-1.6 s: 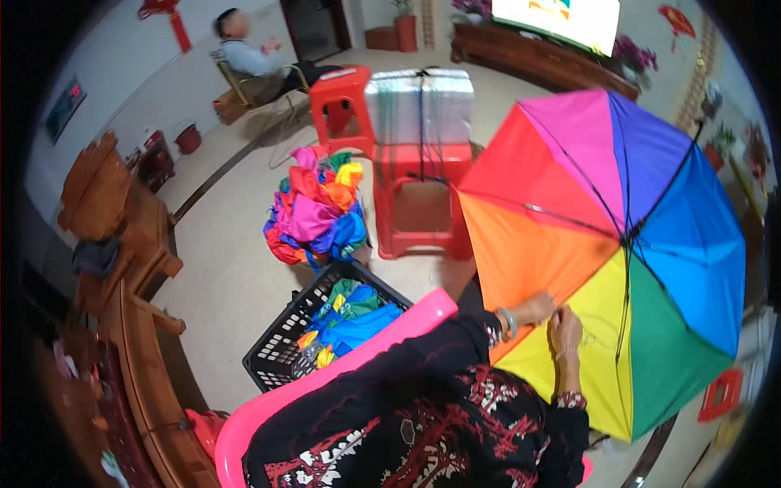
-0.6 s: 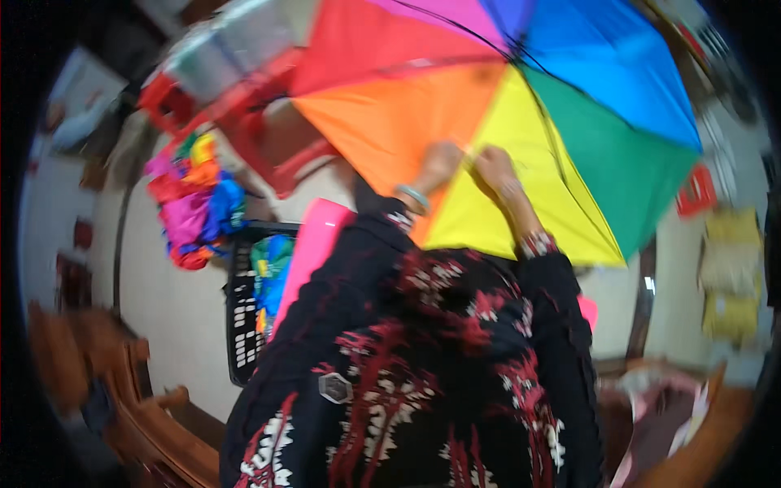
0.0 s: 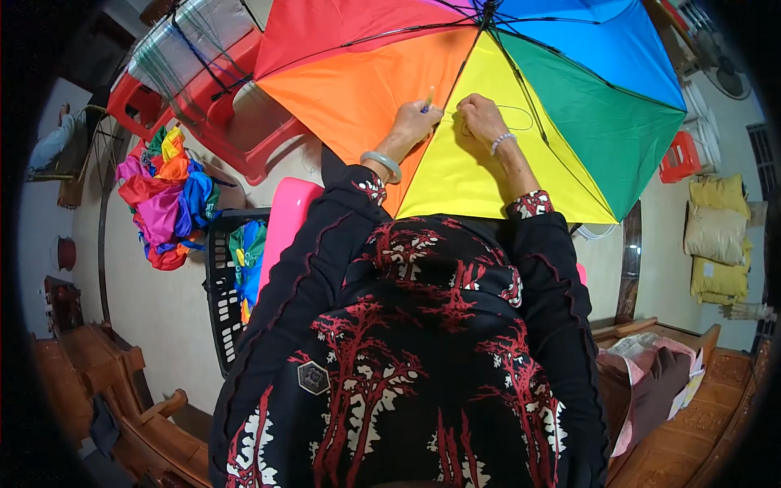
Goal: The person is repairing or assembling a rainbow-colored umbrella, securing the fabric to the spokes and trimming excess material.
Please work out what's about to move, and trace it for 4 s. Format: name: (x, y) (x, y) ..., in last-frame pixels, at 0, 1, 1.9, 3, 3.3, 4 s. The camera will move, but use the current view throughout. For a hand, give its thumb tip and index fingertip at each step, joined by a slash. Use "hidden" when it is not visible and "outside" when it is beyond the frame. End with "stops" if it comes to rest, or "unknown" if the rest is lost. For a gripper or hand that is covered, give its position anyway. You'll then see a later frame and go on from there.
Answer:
rainbow umbrella: (483, 37) (491, 35) (468, 98) (473, 96) (470, 91) (475, 50)
needle with dark thread: (459, 112) hidden (440, 121) (448, 117) (511, 108) (552, 118)
left hand: (440, 115)/(437, 121) (442, 108)/(442, 113) (425, 108)/(422, 117) (431, 119)/(425, 127) (428, 120)/(423, 128) (431, 121)/(417, 119)
right hand: (461, 107)/(460, 111) (442, 130)/(434, 115) (445, 108)/(445, 110) (453, 117)/(455, 118) (517, 103)/(523, 103) (567, 106)/(569, 108)

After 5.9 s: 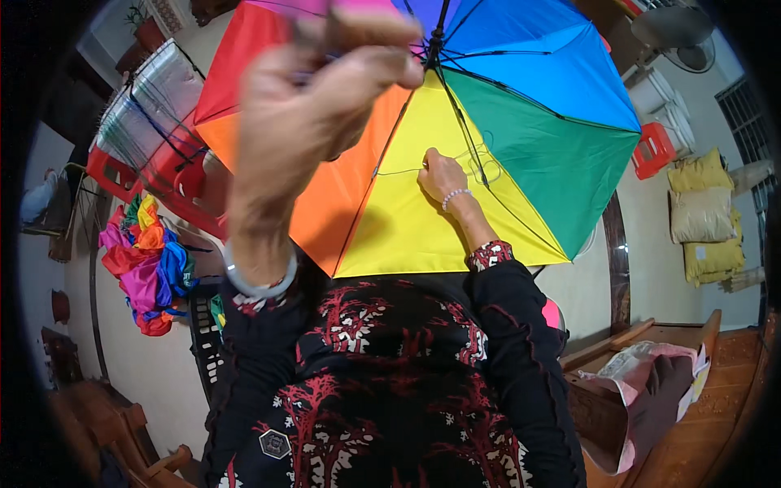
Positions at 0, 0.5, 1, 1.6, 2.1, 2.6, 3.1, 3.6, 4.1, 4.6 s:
needle with dark thread: (425, 163) (380, 168) (384, 177) (390, 176) (378, 173) stops
small thread snips: (303, 76) (356, 156) (368, 167) (371, 167) (370, 168) (371, 166) (371, 162) (372, 177) hidden hidden
left hand: (381, 56)/(401, 33) (360, 166)/(358, 176) (368, 180)/(362, 181) (367, 184)/(361, 179) (368, 182)/(362, 179) (369, 183)/(364, 179) (370, 180)/(362, 177) (364, 183)/(357, 185) (370, 181)/(364, 187) (369, 183)/(364, 189)
right hand: (423, 161)/(426, 159) (386, 169)/(389, 166) (389, 175)/(392, 176) (398, 173)/(399, 173) (382, 178)/(385, 174) (383, 176)/(387, 178) (387, 175)/(389, 179) (388, 177)/(389, 180) (387, 179)/(387, 183) (381, 179)/(387, 178)

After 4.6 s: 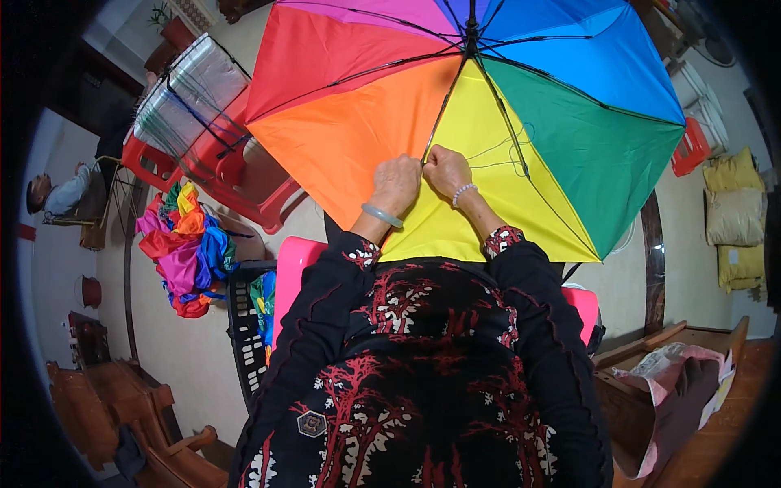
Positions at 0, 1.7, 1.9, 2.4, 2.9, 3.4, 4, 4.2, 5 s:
needle with dark thread: (426, 160) hidden hidden (564, 154) (644, 145) (666, 183) (475, 148) (464, 146) (448, 164)
small thread snips: hidden (423, 158) (423, 158) (424, 157) (384, 116) (365, 104) (436, 162) (438, 164) (432, 159)
left hand: (415, 168)/(410, 174) (420, 170)/(411, 167) (420, 170)/(411, 167) (420, 171)/(413, 168) (377, 124)/(369, 128) (361, 104)/(352, 111) (439, 175)/(434, 187) (440, 172)/(437, 185) (436, 167)/(440, 179)

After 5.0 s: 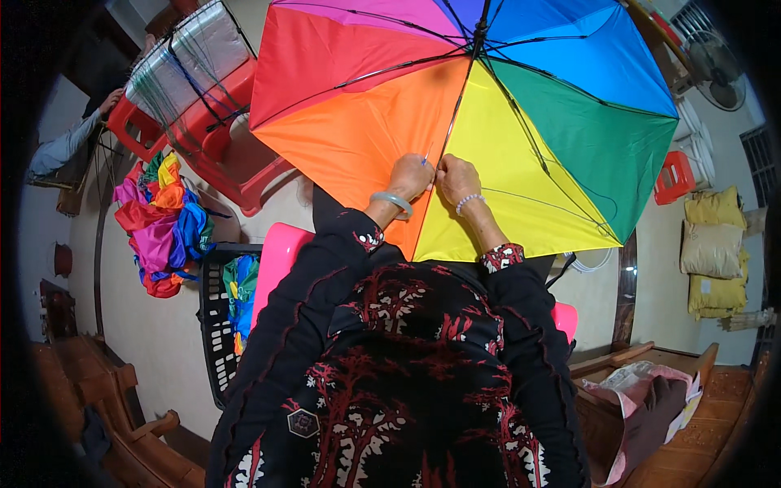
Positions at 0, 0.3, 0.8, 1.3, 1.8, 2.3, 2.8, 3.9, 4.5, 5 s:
needle with dark thread: (439, 166) (447, 160) (443, 163) (440, 158) (433, 150) (445, 146) (537, 73) hidden (456, 144) (438, 161)
small thread snips: (425, 159) (427, 157) (421, 152) (421, 150) (413, 147) (429, 155) (432, 155) (434, 151) (415, 147) (415, 148)
left hand: (427, 167)/(429, 179) (428, 169)/(426, 176) (432, 164)/(433, 173) (433, 158)/(433, 169) (424, 153)/(428, 166) (439, 164)/(436, 172) (443, 170)/(430, 168) (434, 166)/(428, 168) (426, 157)/(427, 166) (425, 157)/(427, 166)
right hand: (441, 168)/(444, 170) (449, 165)/(451, 165) (448, 164)/(447, 163) (445, 158)/(445, 158) (434, 158)/(439, 157) (447, 145)/(446, 148) (557, 58)/(551, 52) unknown

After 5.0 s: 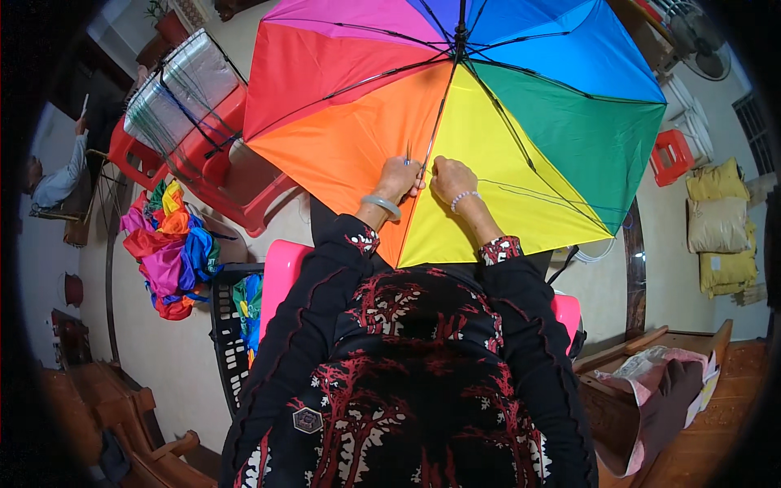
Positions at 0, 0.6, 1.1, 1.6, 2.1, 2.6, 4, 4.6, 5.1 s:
needle with dark thread: (432, 167) (431, 165) (429, 165) (432, 164) (423, 153) (425, 154) hidden (459, 137) (432, 156)
right hand: (438, 174)/(440, 172) (432, 171)/(436, 172) (433, 167)/(435, 169) (436, 164)/(437, 165) (420, 162)/(424, 164) (426, 157)/(426, 161) unknown

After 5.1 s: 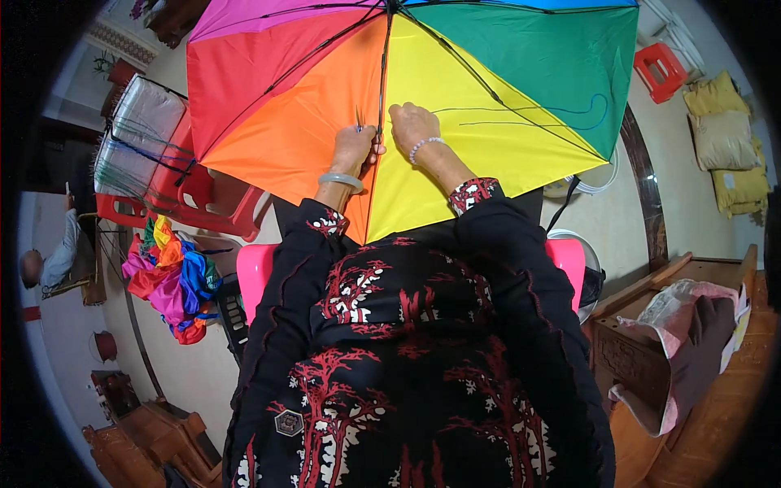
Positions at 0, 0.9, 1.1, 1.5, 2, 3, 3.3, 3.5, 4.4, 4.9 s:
needle with dark thread: (390, 115) (388, 124) (394, 118) (388, 121) (388, 126) (385, 124) (386, 125) (385, 124) (381, 120) (377, 95)
small thread snips: (359, 123) (360, 122) (361, 122) (361, 123) (359, 122) (361, 124) (364, 123) (364, 122) (366, 123) (378, 119)
left hand: (374, 128)/(378, 137) (374, 129)/(379, 137) (375, 128)/(379, 137) (375, 128)/(379, 137) (372, 127)/(377, 136) (376, 130)/(381, 141) (379, 130)/(383, 139) (379, 126)/(383, 137) (382, 128)/(386, 141) (391, 127)/(379, 131)
right hand: (398, 119)/(399, 117) (397, 132)/(398, 130) (400, 128)/(401, 126) (396, 130)/(397, 128) (397, 135)/(396, 132) (391, 129)/(395, 128) (391, 128)/(395, 127) (389, 127)/(395, 127) (380, 117)/(384, 119) (376, 91)/(377, 95)

